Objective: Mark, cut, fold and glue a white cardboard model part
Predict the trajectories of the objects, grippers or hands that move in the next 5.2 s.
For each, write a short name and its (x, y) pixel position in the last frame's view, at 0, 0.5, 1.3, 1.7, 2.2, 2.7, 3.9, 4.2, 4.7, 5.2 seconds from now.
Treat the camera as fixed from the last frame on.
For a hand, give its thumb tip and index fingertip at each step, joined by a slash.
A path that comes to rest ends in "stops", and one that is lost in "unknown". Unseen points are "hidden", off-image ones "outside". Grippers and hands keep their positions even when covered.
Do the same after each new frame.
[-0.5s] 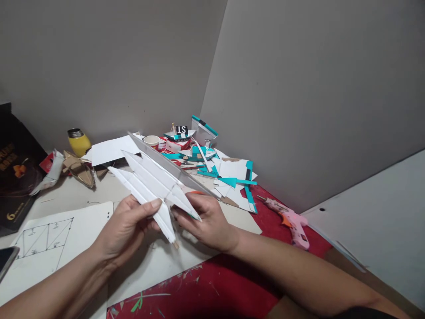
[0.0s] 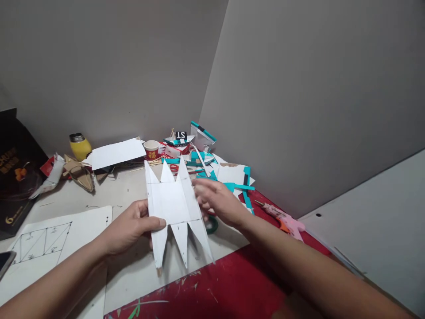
white cardboard boat hull: (173, 204) (164, 224) (160, 234) (161, 240) (161, 247) (161, 250) (159, 246) (160, 252) (159, 251) (167, 225)
left hand: (171, 224)/(178, 212) (161, 205)/(163, 197) (151, 196)/(156, 191) (153, 194)/(158, 186) (152, 195)/(159, 191) (155, 194)/(160, 191) (148, 189)/(160, 188) (149, 191)/(160, 188) (147, 191)/(158, 188) (169, 207)/(169, 206)
right hand: (192, 186)/(185, 188) (172, 216)/(163, 210) (167, 222)/(157, 202) (166, 228)/(162, 196) (164, 232)/(156, 199) (163, 236)/(156, 200) (155, 220)/(150, 222) (153, 224)/(153, 227) (153, 230)/(150, 232) (172, 204)/(178, 212)

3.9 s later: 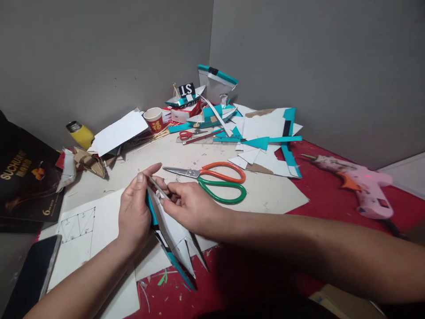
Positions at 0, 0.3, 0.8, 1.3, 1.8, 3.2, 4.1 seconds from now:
white cardboard boat hull: (171, 229) (173, 234) (171, 234) (178, 205) (176, 206) (175, 191) (176, 192)
left hand: (145, 172)/(161, 166) (147, 173)/(161, 167) (143, 174)/(159, 167) (175, 186)/(177, 184) (171, 190)/(177, 187) (178, 201)/(183, 196) (175, 200)/(185, 196)
right hand: (163, 201)/(160, 203) (162, 205)/(163, 208) (163, 212)/(162, 213) (180, 181)/(188, 189) (180, 187)/(187, 194) (186, 193)/(184, 193) (187, 200)/(186, 201)

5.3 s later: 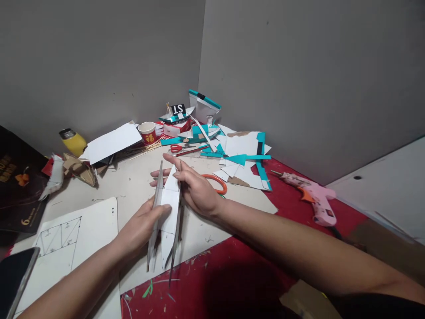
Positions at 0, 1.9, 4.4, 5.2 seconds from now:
white cardboard boat hull: (167, 213) (159, 167) (138, 167) (135, 169)
left hand: (170, 205)/(170, 205) (145, 190)/(127, 169) (96, 171)/(106, 168) (90, 176)/(99, 173)
right hand: (173, 175)/(162, 157) (190, 134)/(186, 140) (174, 145)/(168, 152) (174, 150)/(168, 156)

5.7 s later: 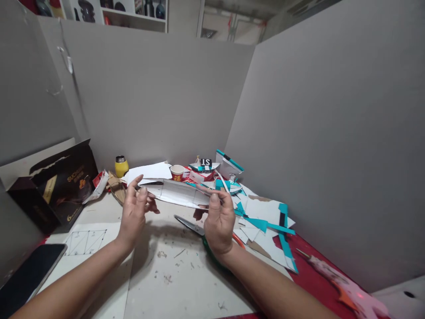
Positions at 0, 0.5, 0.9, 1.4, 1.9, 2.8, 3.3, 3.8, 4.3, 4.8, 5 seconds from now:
white cardboard boat hull: (177, 194) (165, 202) (178, 237) (176, 244) (174, 245) (179, 252) (184, 258) (181, 258) (183, 261) stops
left hand: (147, 188)/(146, 179) (148, 192)/(149, 196) (171, 217)/(171, 220) (171, 217)/(181, 208) (174, 220)/(181, 210) (174, 207)/(185, 204) (174, 208)/(182, 200) (177, 208)/(184, 201) (180, 211)/(186, 203) (181, 215)/(185, 205) (181, 217)/(185, 206)

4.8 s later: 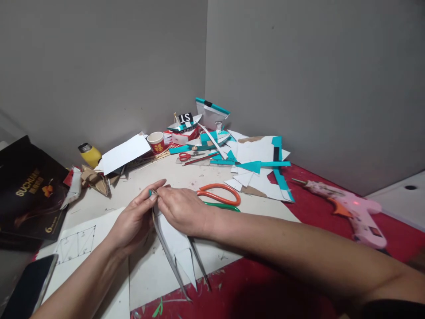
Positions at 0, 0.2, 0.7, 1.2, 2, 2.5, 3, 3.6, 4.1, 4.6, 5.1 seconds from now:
white cardboard boat hull: (175, 239) (175, 239) (174, 240) (174, 236) (158, 215) (148, 207) (144, 205) (135, 203) (130, 201) (144, 218) (145, 233)
pink hot glue gun: (351, 206) (351, 206) (351, 206) (351, 206) (351, 206) (351, 206) (351, 206) (351, 206) (351, 206) (344, 200) (337, 195)
left hand: (158, 194)/(164, 180) (160, 195)/(164, 181) (155, 192)/(164, 184) (152, 190)/(156, 189) (135, 184)/(136, 182) (123, 182)/(123, 180) (116, 179)/(117, 177) (103, 175)/(107, 174) (97, 173)/(102, 172) (129, 184)/(135, 180) (145, 191)/(147, 187)
right hand: (158, 200)/(158, 200) (159, 200)/(158, 200) (156, 199)/(157, 202) (155, 193)/(157, 208) (157, 190)/(160, 206) (155, 200)/(157, 214) (154, 202)/(152, 212) (150, 207)/(150, 215) (151, 205)/(148, 214) (193, 181)/(187, 176) (332, 190)/(354, 192)

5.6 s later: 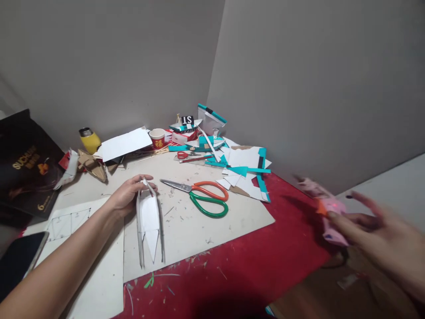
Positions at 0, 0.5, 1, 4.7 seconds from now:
white cardboard boat hull: (150, 220) (159, 237) (162, 243) (188, 243)
pink hot glue gun: (328, 206) (284, 183) (216, 146) hidden
left hand: (151, 188)/(152, 178) (164, 203)/(167, 188) (170, 201)/(165, 198) (184, 207)/(180, 207)

